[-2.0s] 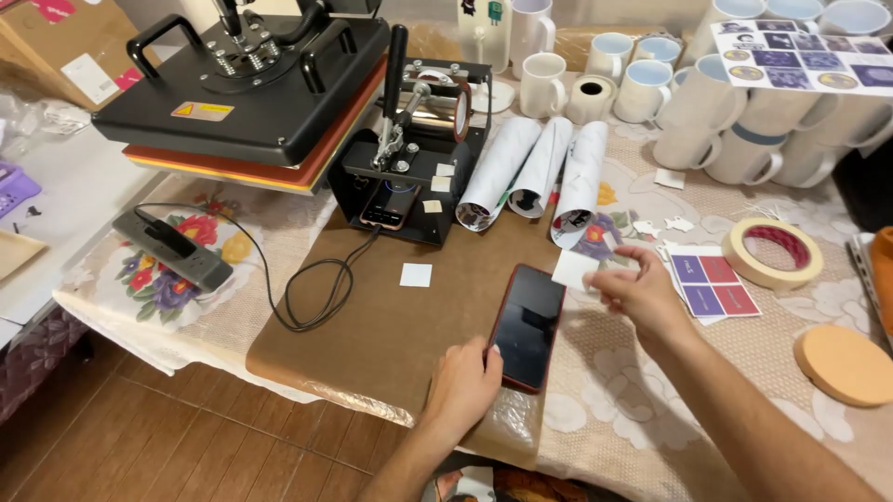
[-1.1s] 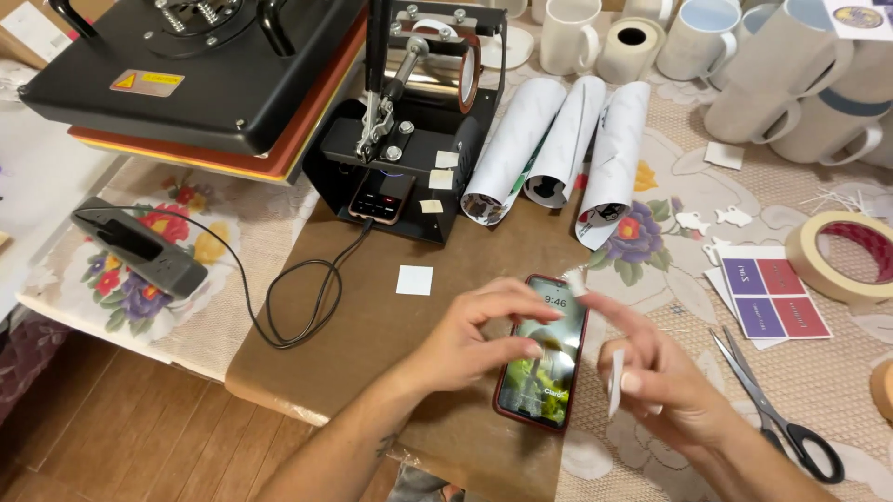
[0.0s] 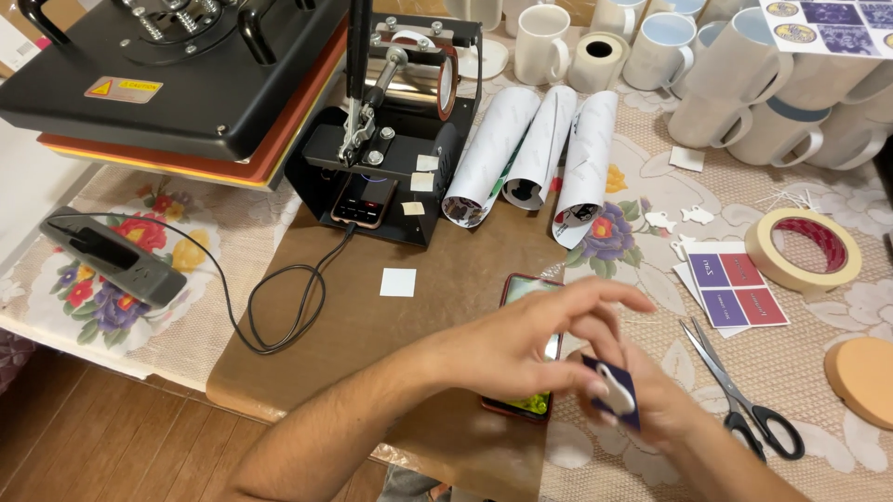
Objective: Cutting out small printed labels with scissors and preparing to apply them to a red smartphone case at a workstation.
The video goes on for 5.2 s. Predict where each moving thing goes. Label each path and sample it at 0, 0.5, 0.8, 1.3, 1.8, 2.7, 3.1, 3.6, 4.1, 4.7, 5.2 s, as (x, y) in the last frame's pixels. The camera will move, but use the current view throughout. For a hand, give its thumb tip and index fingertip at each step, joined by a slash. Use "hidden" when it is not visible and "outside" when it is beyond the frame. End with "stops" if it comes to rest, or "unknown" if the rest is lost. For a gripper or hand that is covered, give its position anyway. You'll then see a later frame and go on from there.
small purple label with white back: (614, 390) (592, 328) (595, 322) (594, 329) (588, 332) (612, 325) (623, 308) (617, 303) (615, 313) (613, 313) (605, 310)
white fish-shaped tag: (614, 390) (597, 329) (594, 322) (592, 329) (587, 330) hidden hidden hidden hidden hidden hidden
white square paper label: (398, 282) (398, 282) (398, 282) (398, 282) (398, 285) (606, 298) (609, 318) (611, 322) (608, 330) stops
left hand: (604, 393)/(649, 311) (588, 329)/(623, 267) (587, 317)/(584, 234) (365, 313)/(370, 305) (401, 301)/(392, 274) (581, 284)/(582, 279) (595, 306)/(598, 306) (604, 312)/(593, 306) (599, 323)/(582, 296) (597, 324)/(576, 295) (596, 321)/(572, 295)
right hand: (584, 389)/(551, 323) (609, 340)/(654, 262) (613, 328)/(649, 269) (611, 336)/(639, 277) (607, 336)/(627, 283) (625, 328)/(660, 270) (636, 329)/(672, 269) (630, 329)/(666, 270) (628, 336)/(667, 273) (627, 340)/(661, 278) (623, 337)/(655, 279)

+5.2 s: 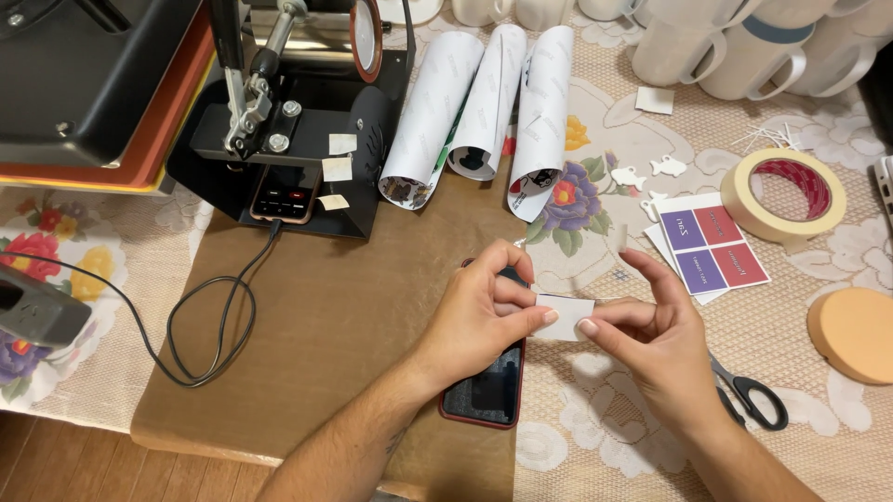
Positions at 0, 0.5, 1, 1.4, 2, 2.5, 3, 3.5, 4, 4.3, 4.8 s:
small purple label with white back: (565, 297) (559, 299) (552, 300) (547, 301) (547, 297) hidden hidden hidden (548, 292) stops
left hand: (554, 314)/(525, 286) (541, 307)/(524, 274) (543, 303)/(524, 273) (544, 312)/(524, 275) (544, 312)/(523, 277) (558, 315)/(531, 273) stops

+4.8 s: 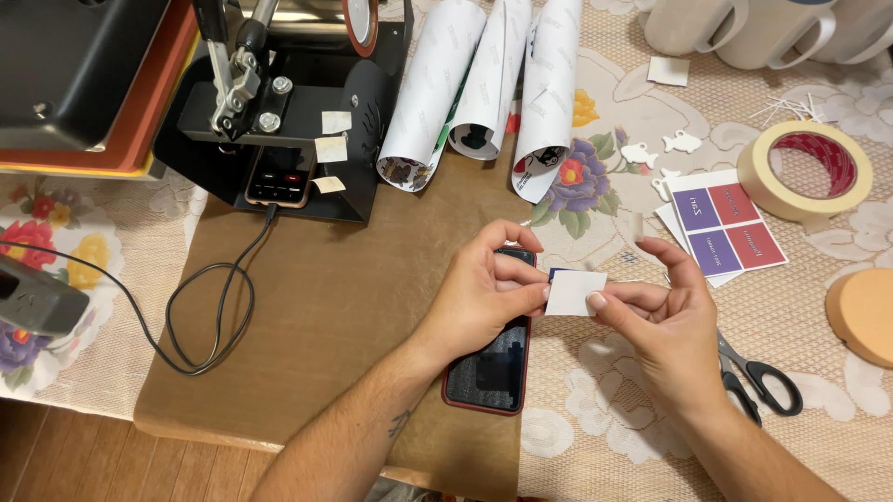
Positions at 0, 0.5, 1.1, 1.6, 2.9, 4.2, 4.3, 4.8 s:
small purple label with white back: (554, 276) (555, 277) hidden hidden hidden (585, 325) (585, 324) (592, 321)
white square paper label: (575, 293) (576, 293) (574, 292) (572, 293) (568, 301) (585, 328) (585, 327) (592, 324)
left hand: (549, 292)/(534, 256) (549, 289)/(536, 257) (569, 297)/(549, 253) (568, 296)/(551, 251) (562, 302)/(541, 269) (579, 328)/(548, 310) (580, 327)/(549, 303) (578, 319)/(563, 248)
right hand: (597, 298)/(636, 247) (598, 298)/(636, 247) (593, 301)/(642, 248) (591, 302)/(640, 249) (581, 308)/(601, 318) (613, 336)/(622, 328) (613, 338)/(618, 330) (605, 335)/(597, 320)

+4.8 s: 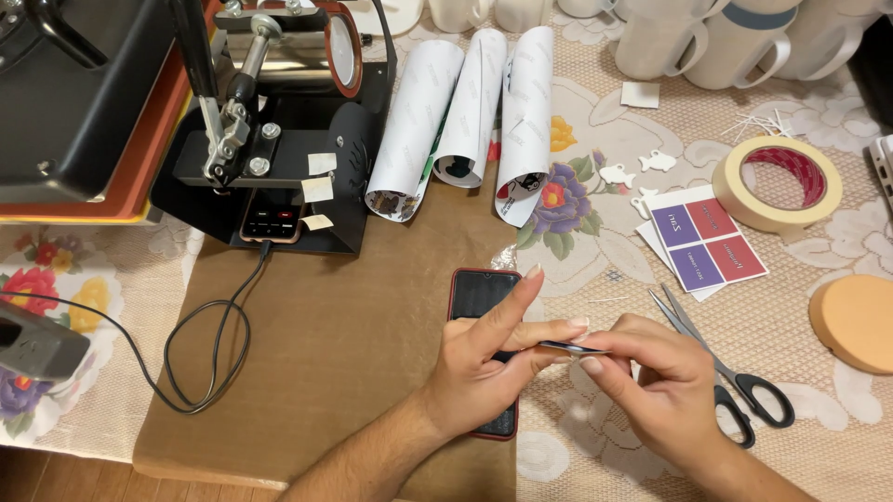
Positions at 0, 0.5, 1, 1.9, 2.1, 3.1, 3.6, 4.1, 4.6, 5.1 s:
small purple label with white back: (572, 346) (562, 317) (565, 321) hidden hidden (569, 312) (569, 312) (569, 314) (570, 314) (570, 307)
white square paper label: (572, 349) (562, 327) (563, 333) (574, 331) (575, 331) (573, 332) (572, 333) (571, 334) (571, 336) (575, 326)
left hand: (558, 344)/(536, 277) (562, 338)/(536, 239) (566, 342)/(534, 254) (549, 322)/(564, 315) (547, 319)/(565, 313) (548, 323)/(566, 314) (553, 323)/(564, 316) (553, 325)/(564, 316) (554, 324)/(565, 317) (576, 364)/(575, 312)
right hand: (587, 358)/(578, 343) (570, 339)/(574, 342) (565, 347)/(560, 334) (580, 330)/(583, 330) (581, 329)/(581, 328) (581, 331)/(579, 326) (578, 332)/(576, 326) (576, 334)/(577, 332) (576, 334)/(579, 332) (583, 327)/(586, 327)

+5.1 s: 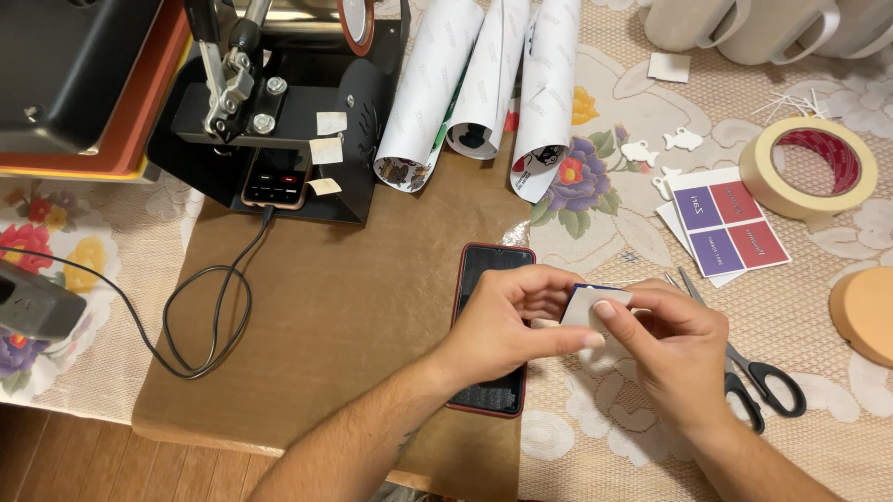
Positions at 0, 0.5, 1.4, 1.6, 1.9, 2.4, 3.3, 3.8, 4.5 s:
white square paper label: (593, 307) (577, 288) (563, 269) (565, 271) (558, 280) (558, 290) (553, 292) (546, 293) (564, 317)
small piece of masking tape: (331, 123) (331, 123) (321, 122) (314, 110) (438, 177) (549, 276) (552, 270) (562, 279) (585, 314)
left hand: (593, 346)/(593, 293) (580, 305)/(579, 274) (562, 281)/(554, 250) (561, 281)/(553, 249) (559, 290)/(556, 259) (559, 302)/(566, 274) (560, 303)/(566, 276) (559, 298)/(568, 280) (553, 316)/(572, 313)
right hand: (600, 308)/(603, 309) (596, 294)/(602, 275) (321, 118)/(324, 116) (311, 104)/(315, 107) (435, 178)/(444, 168) (561, 286)/(564, 272) (559, 286)/(566, 269) (566, 290)/(585, 240) (598, 324)/(606, 278)

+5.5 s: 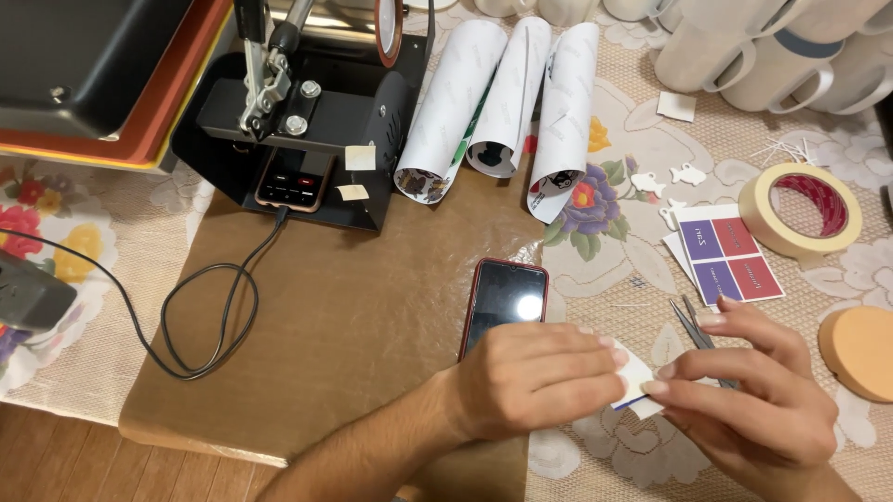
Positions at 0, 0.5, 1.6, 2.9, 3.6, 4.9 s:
white square paper label: (646, 407) (643, 416) hidden hidden hidden (560, 277)
left hand: (609, 390)/(617, 380) (618, 398)/(620, 395) (611, 439)/(601, 424) (628, 411)/(613, 412) (597, 361)/(612, 353) (575, 292)/(559, 267)
right hand: (668, 400)/(657, 387) (659, 411)/(652, 393) (643, 395)/(650, 343) (666, 401)/(643, 392) (673, 377)/(676, 355) (467, 179)/(467, 162)

